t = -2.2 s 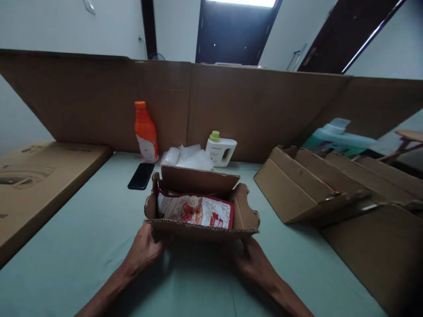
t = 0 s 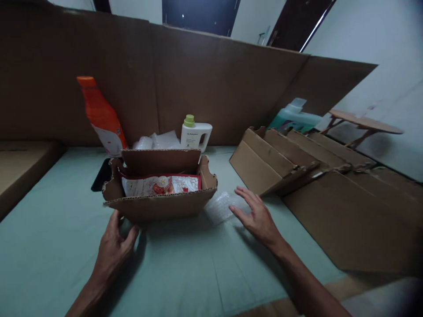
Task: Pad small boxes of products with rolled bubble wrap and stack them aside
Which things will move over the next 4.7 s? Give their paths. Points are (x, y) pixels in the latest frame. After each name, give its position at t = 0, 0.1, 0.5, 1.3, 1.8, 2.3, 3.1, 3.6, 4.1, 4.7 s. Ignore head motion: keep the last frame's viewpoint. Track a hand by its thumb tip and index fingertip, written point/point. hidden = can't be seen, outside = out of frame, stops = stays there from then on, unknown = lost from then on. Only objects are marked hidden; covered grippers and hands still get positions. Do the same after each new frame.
small cardboard box with white and red pouch: (161, 192) (159, 190) (165, 174) stops
bubble wrap strip: (222, 207) (223, 211) outside (196, 246) (184, 260) outside outside outside (147, 300) (149, 310)
left hand: (137, 221)/(130, 206) (135, 220)/(123, 201) outside/(140, 271) (141, 222)/(145, 222) (124, 259)/(127, 251) outside outside/(109, 290) outside (147, 294)/(154, 263) outside/(141, 301)
right hand: (227, 204)/(228, 191) (227, 206)/(229, 200) (217, 272)/(219, 284) (196, 200)/(192, 193) (233, 235)/(225, 224) (167, 234)/(158, 222) outside/(163, 292) (184, 314)/(181, 282) outside/(166, 309) (195, 299)/(188, 285)

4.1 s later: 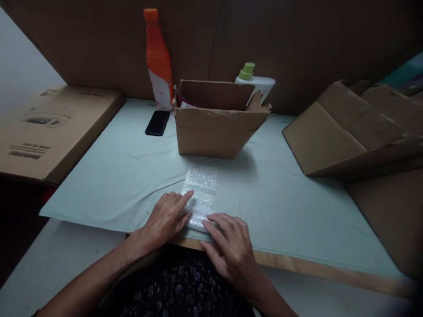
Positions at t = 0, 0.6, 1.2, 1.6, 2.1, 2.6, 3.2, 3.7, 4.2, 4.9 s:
small cardboard box with white and red pouch: (215, 123) (215, 123) (215, 123) (215, 123) (215, 123) (215, 123) (215, 123) (221, 122) (220, 110) (240, 133)
bubble wrap strip: (199, 199) (198, 213) (196, 207) (196, 205) (196, 205) (196, 206) (214, 209) (321, 106) (214, 124) (236, 142)
left hand: (187, 211)/(195, 194) (176, 234)/(186, 209) (179, 232)/(188, 203) (180, 220)/(188, 209) (181, 211)/(186, 195) (181, 206)/(184, 189) (199, 208)/(207, 173) (197, 133)/(208, 132) (200, 118)/(209, 109) (204, 158)/(195, 133)
right hand: (207, 234)/(203, 221) (226, 227)/(221, 216) (214, 242)/(211, 219) (208, 231)/(207, 218) (210, 220)/(208, 207) (203, 207)/(204, 192) (226, 215)/(221, 206) (327, 111)/(332, 104) (224, 128)/(222, 126) (259, 153)/(258, 155)

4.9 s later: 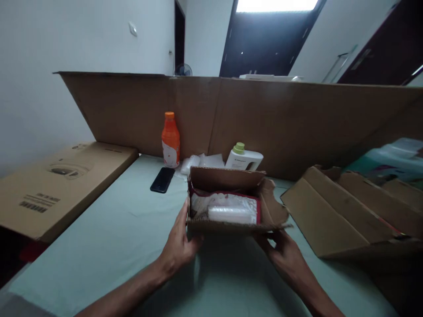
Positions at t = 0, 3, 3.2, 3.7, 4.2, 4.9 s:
small cardboard box with white and red pouch: (231, 209) (99, 141) stops
small cardboard box with red snack bag: (334, 216) (334, 216) (334, 216) (293, 222) (204, 251) (216, 233)
right hand: (253, 229)/(252, 229) (160, 225)/(160, 214) (274, 204)/(273, 187) (318, 224)/(308, 214) (291, 271)/(278, 250) (230, 184)/(231, 184)

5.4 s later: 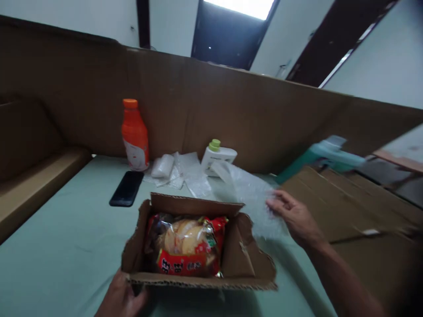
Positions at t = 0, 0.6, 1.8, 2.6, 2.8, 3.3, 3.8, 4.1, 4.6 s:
small cardboard box with red snack bag: (192, 248) (191, 248) (190, 190) stops
bubble wrap strip: (251, 195) (269, 249) (269, 249) outside outside outside outside outside outside
left hand: (149, 278)/(149, 273) (154, 271)/(144, 250) (168, 268)/(157, 231) (175, 279)/(172, 247) outside/(192, 267) (173, 287)/(170, 244) outside outside outside
right hand: (263, 200)/(261, 198) (238, 284)/(229, 244) (254, 267)/(245, 246) (246, 231)/(245, 227) (243, 247)/(243, 248) (220, 263)/(213, 248) outside outside outside

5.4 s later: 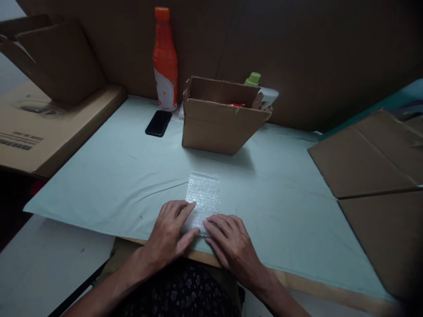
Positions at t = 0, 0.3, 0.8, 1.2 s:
bubble wrap strip: (202, 204) (206, 215) (201, 219) (226, 204)
left hand: (193, 228)/(197, 206) (193, 222)/(199, 201) (195, 221)/(185, 194) (206, 180)/(204, 151)
right hand: (212, 236)/(204, 226) (215, 233)/(211, 220) (213, 225)/(211, 211) (230, 208)/(226, 204)

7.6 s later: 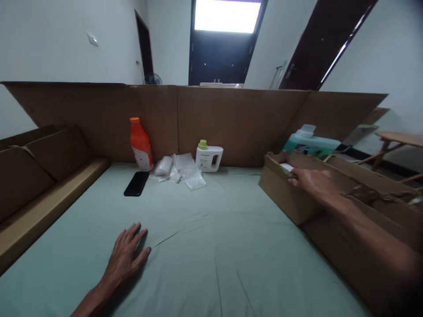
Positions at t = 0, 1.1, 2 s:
small cardboard box with white tissue packs: (295, 187) (167, 211) hidden
left hand: (145, 246)/(145, 231) (145, 236)/(140, 228) unknown
right hand: (279, 171)/(295, 181) (208, 203)/(200, 200) (229, 244)/(221, 219)

